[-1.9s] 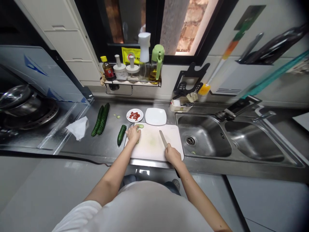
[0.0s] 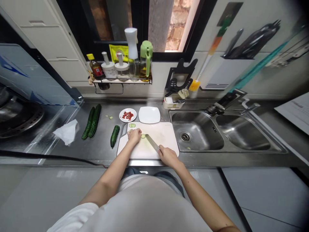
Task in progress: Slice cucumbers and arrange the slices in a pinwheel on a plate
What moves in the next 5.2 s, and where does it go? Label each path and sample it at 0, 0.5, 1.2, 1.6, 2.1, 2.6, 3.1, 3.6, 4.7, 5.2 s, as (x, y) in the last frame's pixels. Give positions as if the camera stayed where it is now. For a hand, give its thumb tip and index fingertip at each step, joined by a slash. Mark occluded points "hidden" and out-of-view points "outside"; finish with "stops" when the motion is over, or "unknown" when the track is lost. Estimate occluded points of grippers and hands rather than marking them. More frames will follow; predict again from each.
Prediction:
kitchen knife with black handle: (156, 147) (155, 147) (155, 145) (153, 144) (154, 144) (153, 144) (153, 144) (153, 144) (164, 141) (164, 141)
left hand: (140, 133)/(141, 133) (140, 133)/(141, 133) (140, 133)/(141, 133) (140, 132)/(141, 133) (140, 133)/(141, 133) (140, 133)/(141, 133) (140, 133)/(141, 133) (140, 133)/(141, 133) (143, 136)/(142, 135) (142, 140)/(143, 138)
right hand: (160, 150)/(160, 150) (159, 150)/(159, 150) (159, 149)/(158, 149) (156, 147)/(156, 147) (157, 148)/(157, 147) (157, 147)/(156, 147) (158, 147)/(156, 145) (159, 148)/(156, 146) (166, 145)/(167, 146) (167, 144)/(167, 145)

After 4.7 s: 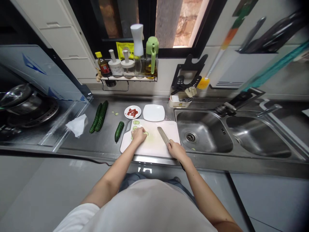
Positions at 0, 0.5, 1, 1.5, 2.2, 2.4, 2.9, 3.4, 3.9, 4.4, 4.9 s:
kitchen knife with black handle: (166, 140) (167, 140) (166, 139) (167, 139) (168, 139) (167, 139) (168, 139) (162, 142) (160, 147) stops
round cucumber slice: (146, 133) (147, 138) (134, 140) (133, 140) (133, 140) (133, 140) (133, 140) (133, 140) hidden hidden hidden
round cucumber slice: (138, 122) (138, 122) (138, 122) (138, 122) (138, 122) (138, 122) (141, 123) (150, 135) stops
left hand: (145, 134)/(145, 132) (145, 137)/(146, 135) (131, 140)/(131, 138) (133, 134)/(134, 132) (137, 122)/(136, 120) (136, 122)/(137, 120) (139, 123)/(139, 122) (147, 134)/(148, 133) stops
right hand: (168, 143)/(169, 144) (169, 143)/(169, 144) (169, 143)/(169, 144) (169, 143)/(169, 144) (169, 143)/(169, 144) (169, 143)/(169, 144) (169, 143)/(170, 144) (165, 146)/(166, 147) (163, 151)/(164, 152) (162, 152)/(162, 152) (161, 150)/(161, 150)

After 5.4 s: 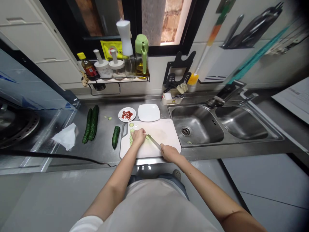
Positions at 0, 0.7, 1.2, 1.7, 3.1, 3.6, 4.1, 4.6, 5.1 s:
kitchen knife with black handle: (158, 146) (158, 144) (158, 144) (160, 148) (167, 140) (167, 140) stops
round cucumber slice: (148, 137) (148, 137) (148, 137) (148, 137) (136, 145) (133, 144) stops
round cucumber slice: (131, 125) (131, 125) (131, 125) (131, 125) (131, 125) (131, 125) (131, 125) (132, 125) (141, 129)
left hand: (145, 134)/(145, 133) (146, 134)/(145, 133) (146, 134)/(145, 133) (145, 134)/(145, 133) (134, 145)/(135, 144) (131, 144)/(131, 143) (131, 128)/(130, 126) (132, 125)/(130, 123) (138, 128)/(138, 126)
right hand: (162, 149)/(161, 149) (165, 149)/(162, 147) (165, 150)/(162, 147) (166, 154)/(165, 152) (169, 142)/(169, 143) stops

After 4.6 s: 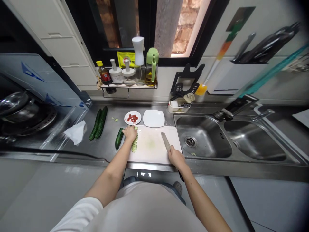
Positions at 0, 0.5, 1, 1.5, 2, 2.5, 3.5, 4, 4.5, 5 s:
kitchen knife with black handle: (168, 146) (167, 145) (168, 145) (164, 147) (159, 154) (158, 153) (157, 151) (157, 152) (157, 150) (157, 150)
round cucumber slice: (136, 128) (144, 133) (149, 142) stops
left hand: (136, 129)/(135, 127) (142, 132)/(142, 130) (149, 138)/(152, 139) (145, 140)/(145, 138) stops
right hand: (170, 150)/(170, 150) (169, 150)/(169, 149) (170, 150)/(169, 149) (167, 152)/(167, 152) (163, 158)/(163, 158) (163, 159)/(162, 158) (162, 157)/(160, 155) (162, 158)/(161, 157) (163, 155)/(160, 153) (164, 155)/(160, 152)

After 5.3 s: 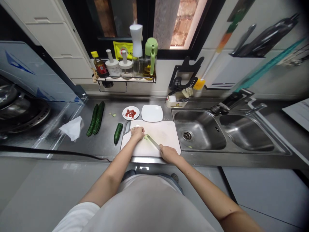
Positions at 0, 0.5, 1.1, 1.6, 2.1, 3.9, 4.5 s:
kitchen knife with black handle: (157, 146) (162, 148) (162, 145) (163, 143) (171, 142) (172, 140) (172, 140)
white square plate: (152, 113) (152, 113) (152, 113) (152, 113) (152, 113) (153, 113) (153, 122)
round cucumber slice: (146, 137) (148, 137) (150, 141) (134, 146) (133, 146) hidden hidden
left hand: (144, 134)/(143, 132) (146, 135)/(146, 135) (149, 140)/(148, 140) (133, 146)/(132, 144) (131, 146)/(131, 144) (144, 120)/(144, 119) (143, 132)/(141, 132)
right hand: (161, 150)/(161, 149) (166, 154)/(166, 154) (164, 149)/(165, 150) (166, 147)/(166, 147) (171, 141)/(172, 141) (160, 121)/(160, 120) (162, 130)/(165, 128)

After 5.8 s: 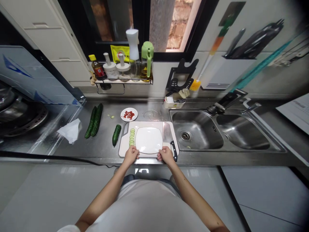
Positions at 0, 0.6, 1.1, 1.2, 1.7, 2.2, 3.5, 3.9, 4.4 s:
round cucumber slice: (132, 144) (132, 144) (132, 144) (132, 144) (131, 147) (135, 144) (148, 134) stops
left hand: (139, 150)/(136, 149) (137, 150)/(136, 150) (131, 148)/(128, 147) (132, 148)/(128, 147) (131, 149)/(128, 148) (135, 143)/(132, 143) (148, 132)/(146, 128) (148, 133)/(146, 128) (148, 135)/(147, 130)
right hand: (158, 149)/(162, 148) (158, 149)/(161, 147) (164, 147)/(165, 144) (163, 147)/(164, 144) (161, 147)/(161, 143) (159, 143)/(157, 143) (150, 134)/(148, 135) stops

